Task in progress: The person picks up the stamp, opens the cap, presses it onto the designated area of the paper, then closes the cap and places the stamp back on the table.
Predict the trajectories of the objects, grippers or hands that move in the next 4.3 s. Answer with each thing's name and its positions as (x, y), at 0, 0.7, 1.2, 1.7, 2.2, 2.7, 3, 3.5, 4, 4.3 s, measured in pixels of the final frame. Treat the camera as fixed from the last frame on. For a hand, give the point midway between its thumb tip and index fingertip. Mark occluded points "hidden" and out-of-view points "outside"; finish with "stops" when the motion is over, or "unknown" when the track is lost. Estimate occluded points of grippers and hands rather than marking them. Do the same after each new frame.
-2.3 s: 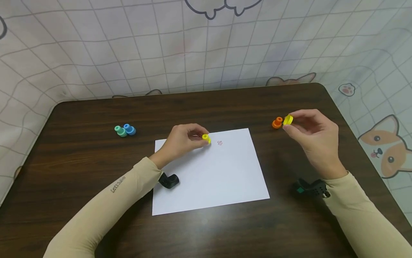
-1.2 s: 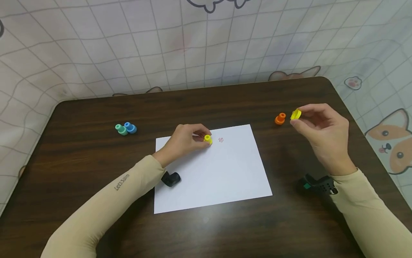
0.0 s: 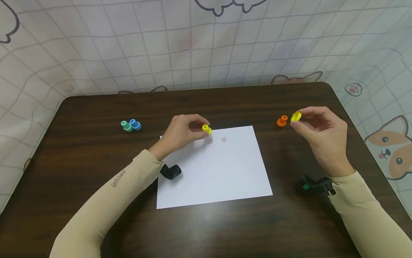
yellow stamp: (207, 130) (198, 117) (198, 120) (203, 126) (206, 128) (207, 129) (207, 129) (213, 135) (221, 133) (239, 124)
yellow stamp cap: (295, 117) (258, 114) (229, 118) (217, 127) (216, 130) (215, 131) (215, 131) (220, 137) (228, 132) (244, 125)
left hand: (207, 131) (197, 118) (198, 121) (202, 126) (204, 128) (205, 129) (206, 130) (211, 136) (210, 134) (191, 124)
right hand: (291, 118) (255, 116) (229, 121) (217, 130) (214, 133) (214, 134) (214, 134) (211, 138) (219, 134) (238, 124)

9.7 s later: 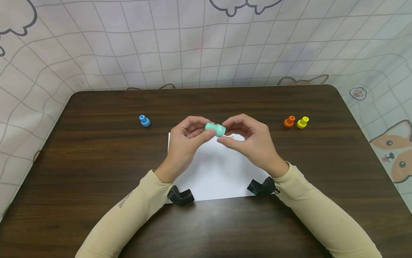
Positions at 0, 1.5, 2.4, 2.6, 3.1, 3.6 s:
mint green stamp: (214, 129) (217, 127) (219, 126) (219, 124) (212, 120) (209, 125)
mint green stamp cap: (222, 131) (224, 130) (227, 128) (228, 127) (232, 125) (249, 120)
right hand: (221, 134) (223, 133) (225, 131) (225, 130) (231, 128) (248, 123)

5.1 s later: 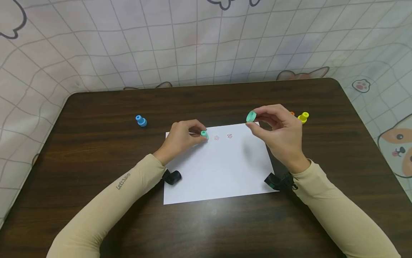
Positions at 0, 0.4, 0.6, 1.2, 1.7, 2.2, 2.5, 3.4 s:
mint green stamp: (205, 135) (204, 134) (204, 130) (206, 114) (215, 120) (216, 122) (217, 123) (232, 122)
mint green stamp cap: (251, 117) (248, 119) (246, 121) (230, 122) (226, 123) (225, 124) (225, 125) (240, 124)
left hand: (206, 135) (206, 136) (205, 131) (204, 114) (212, 121) (214, 122) (214, 122) (217, 122)
right hand: (250, 120) (247, 122) (244, 124) (229, 126) (224, 127) (224, 128) (223, 129) (232, 125)

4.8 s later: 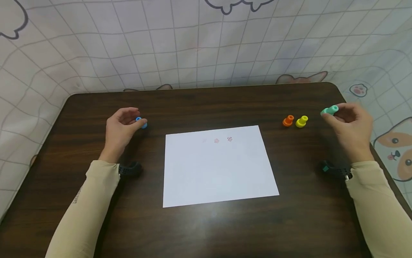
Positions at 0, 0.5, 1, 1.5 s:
mint green stamp: (330, 110) (320, 117) (317, 120) (316, 121)
mint green stamp cap: (324, 113) (316, 120) (313, 123) (313, 124)
right hand: (321, 112) (314, 119) (311, 121) (311, 121)

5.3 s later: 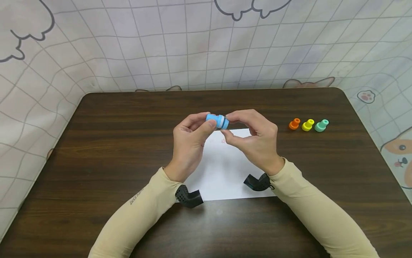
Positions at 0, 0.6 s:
blue stamp: (215, 120) (204, 113)
blue stamp cap: (225, 124) (243, 117)
left hand: (212, 120) (203, 113)
right hand: (225, 125) (241, 119)

